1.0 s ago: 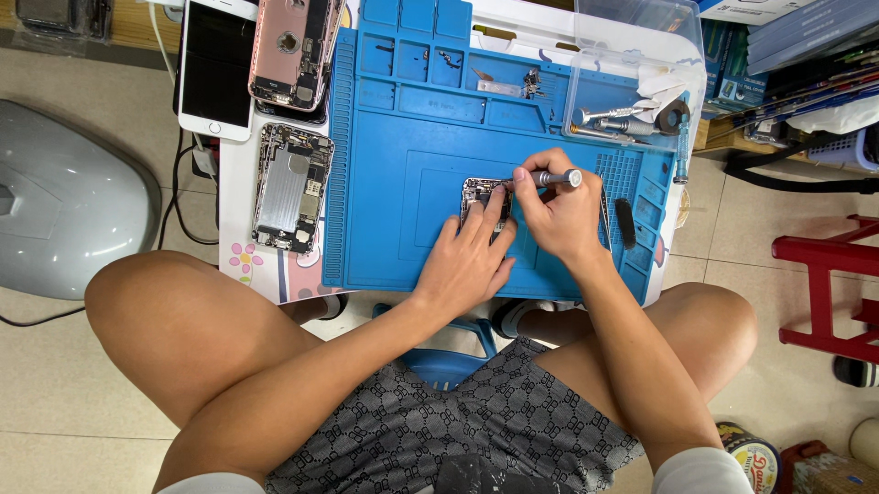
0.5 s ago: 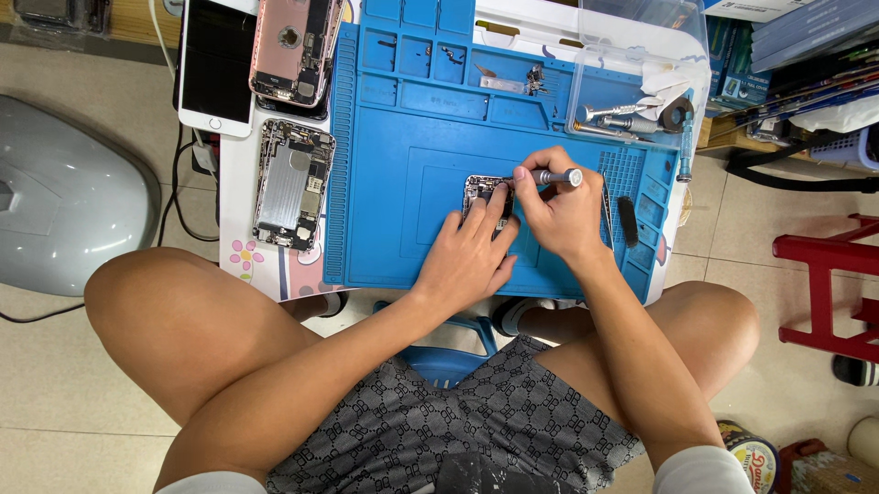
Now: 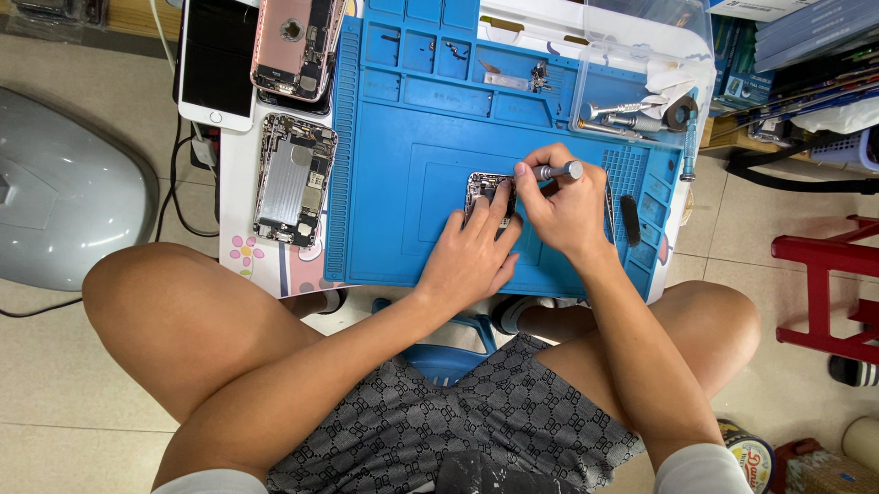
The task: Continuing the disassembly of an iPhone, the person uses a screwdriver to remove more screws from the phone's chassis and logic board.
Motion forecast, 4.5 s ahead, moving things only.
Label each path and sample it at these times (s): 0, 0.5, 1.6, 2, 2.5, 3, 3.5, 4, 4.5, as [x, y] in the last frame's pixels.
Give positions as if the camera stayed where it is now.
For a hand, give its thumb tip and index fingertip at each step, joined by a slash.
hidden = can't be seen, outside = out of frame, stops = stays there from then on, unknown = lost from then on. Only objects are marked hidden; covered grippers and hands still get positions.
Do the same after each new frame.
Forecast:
silver precision screwdriver: [549, 172] [549, 169] [542, 172] [542, 173] [541, 174] [541, 172] [540, 170] [536, 168] [531, 169]
right hand: [522, 160]/[525, 171] [524, 160]/[528, 170] [518, 163]/[523, 172] [516, 164]/[521, 173] [515, 165]/[521, 172] [515, 164]/[521, 173] [515, 163]/[521, 171] [507, 163]/[516, 168] [506, 163]/[527, 146]

